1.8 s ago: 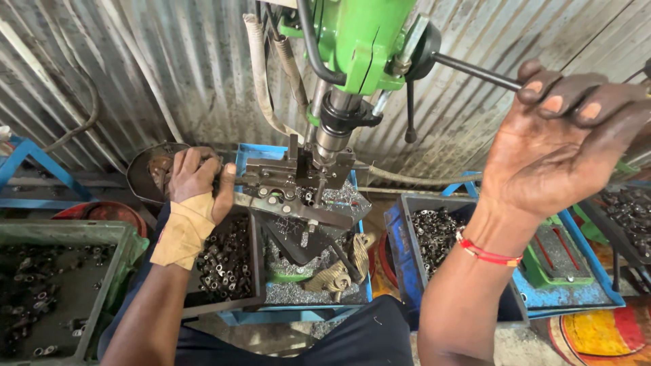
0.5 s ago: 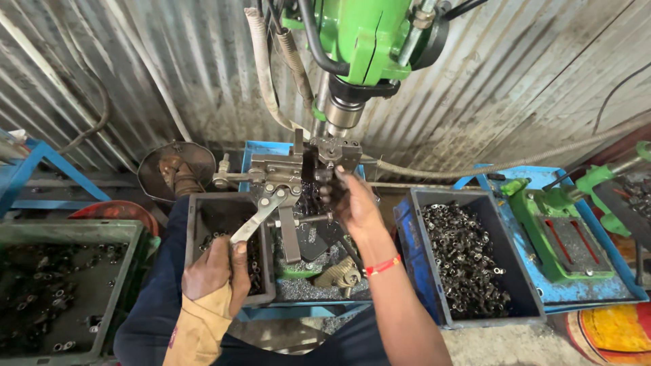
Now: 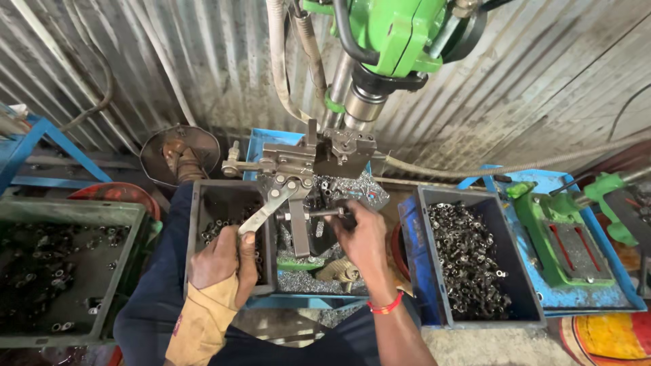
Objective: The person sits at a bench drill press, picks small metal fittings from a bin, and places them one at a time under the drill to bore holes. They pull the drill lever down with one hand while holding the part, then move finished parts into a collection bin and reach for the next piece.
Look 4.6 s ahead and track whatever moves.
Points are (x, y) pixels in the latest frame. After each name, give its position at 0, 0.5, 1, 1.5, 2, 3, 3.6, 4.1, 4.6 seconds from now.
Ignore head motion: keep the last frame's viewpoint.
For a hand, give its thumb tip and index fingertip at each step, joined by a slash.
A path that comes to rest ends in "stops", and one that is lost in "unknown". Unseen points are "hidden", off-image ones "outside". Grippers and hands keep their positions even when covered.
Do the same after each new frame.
black drill press feed lever: (495, 4) (495, 4) (495, 4) (495, 4) (513, 20) (550, 52) (521, 11) outside outside
silver toggle clamp handle: (258, 219) (260, 217) (258, 214) (255, 186) (255, 184) (254, 186) (254, 190) (258, 217) (258, 219)
small dark metal fitting: hidden (349, 197) (337, 175) hidden hidden hidden hidden (340, 179) hidden
left hand: (250, 235)/(241, 239) (250, 235)/(240, 240) (245, 231)/(239, 235) (243, 156)/(234, 148) (250, 150)/(240, 155) (249, 150)/(238, 151) (239, 165)/(237, 155) (252, 242)/(243, 231) (253, 239)/(243, 232)
right hand: (328, 219)/(336, 207) (353, 192)/(350, 185) (353, 175)/(353, 168) (422, 125)/(416, 126) unknown

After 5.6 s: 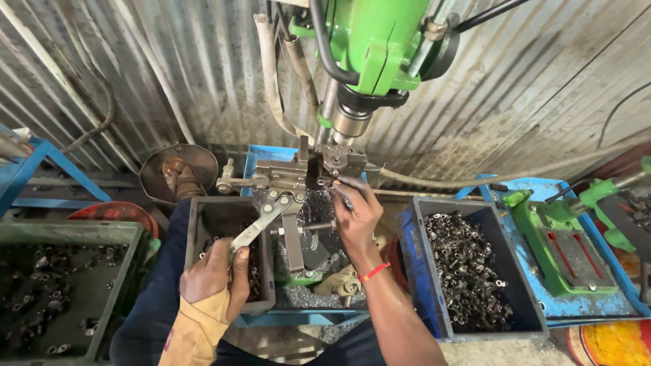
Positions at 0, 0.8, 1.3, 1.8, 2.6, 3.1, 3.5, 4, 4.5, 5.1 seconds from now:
black drill press feed lever: (490, 14) (525, 32) (514, 62) (514, 74) (491, 94) outside outside outside stops
silver toggle clamp handle: (253, 230) (253, 201) stops
left hand: (244, 252)/(236, 246) (246, 165)/(234, 174) stops
right hand: (332, 188)/(336, 182) outside outside/(612, 85) outside/(600, 116) (587, 164)/(572, 146) outside outside outside outside outside

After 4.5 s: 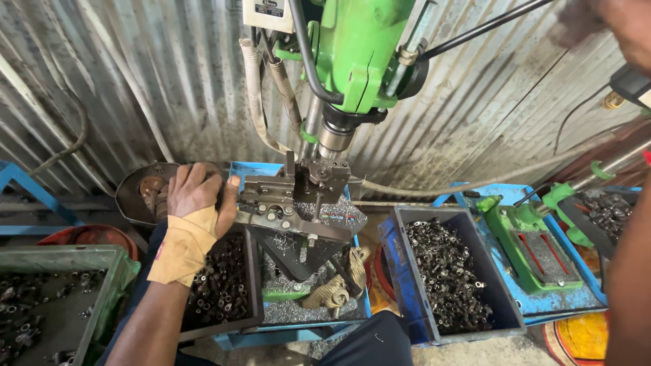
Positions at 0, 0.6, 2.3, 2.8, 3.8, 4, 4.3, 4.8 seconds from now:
black drill press feed lever: (486, 26) (486, 26) (490, 21) (467, 41) (476, 32) (480, 46) (468, 30) (472, 42)
silver toggle clamp handle: (242, 217) (242, 218) (242, 218) (242, 218) (238, 232) stops
left hand: (234, 184)/(223, 187) (236, 184)/(223, 187) (234, 183)/(223, 184) (234, 183)/(224, 183) (223, 213)/(209, 192) stops
right hand: outside/(563, 8) outside/(567, 6) outside outside/(602, 7) outside/(599, 13) outside/(597, 22) outside outside/(606, 13)

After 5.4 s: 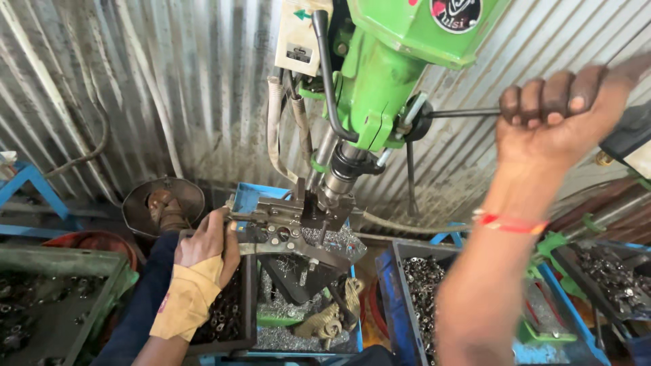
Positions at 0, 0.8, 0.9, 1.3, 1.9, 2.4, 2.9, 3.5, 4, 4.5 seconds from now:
black drill press feed lever: (470, 113) (466, 127) (467, 129) (460, 120) (461, 125) (471, 126) (472, 103) (467, 96) stops
silver toggle clamp handle: (247, 248) (247, 249) (247, 250) (246, 248) (248, 249) (247, 249) (246, 248) (246, 250) (252, 263) (253, 263)
left hand: (231, 229)/(224, 213) (232, 231)/(226, 214) (234, 231)/(226, 214) (233, 230)/(226, 213) (234, 230)/(226, 213) (233, 231)/(226, 215) (232, 229)/(226, 212) (230, 238)/(222, 209) (247, 286)/(239, 270) (246, 286)/(238, 269)
right hand: outside/(575, 105) (627, 112)/(578, 145) (643, 130)/(583, 145) outside/(576, 145) outside/(578, 132) outside/(591, 137) (648, 47)/(580, 87) (414, 183)/(417, 180) (340, 229)/(332, 227) (299, 292)/(304, 297)

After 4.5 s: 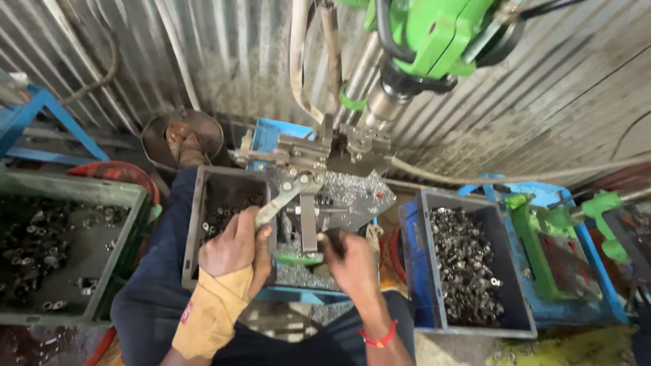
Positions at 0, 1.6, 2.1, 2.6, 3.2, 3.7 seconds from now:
black drill press feed lever: (557, 6) (557, 6) (594, 46) (588, 59) (582, 72) (574, 77)
silver toggle clamp handle: (274, 206) (268, 177) stops
left hand: (267, 230)/(258, 212) (262, 146)/(256, 142) stops
right hand: (321, 237)/(326, 242) (540, 5)/outside outside outside outside outside

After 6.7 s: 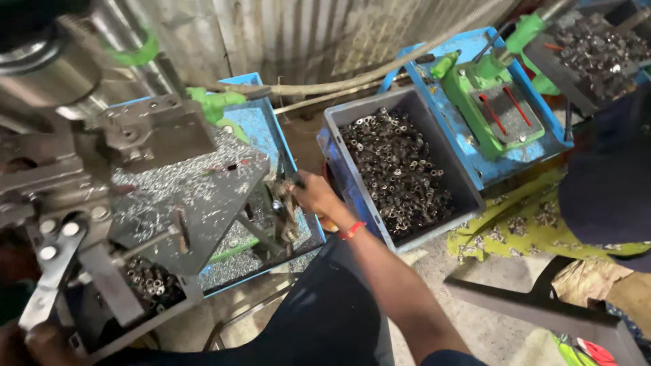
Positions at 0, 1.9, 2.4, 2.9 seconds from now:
dirty beige rag: (285, 208) (269, 141) stops
right hand: (294, 193)/(300, 190) (360, 133)/(387, 115) (357, 137)/(389, 116) (364, 140)/(380, 119)

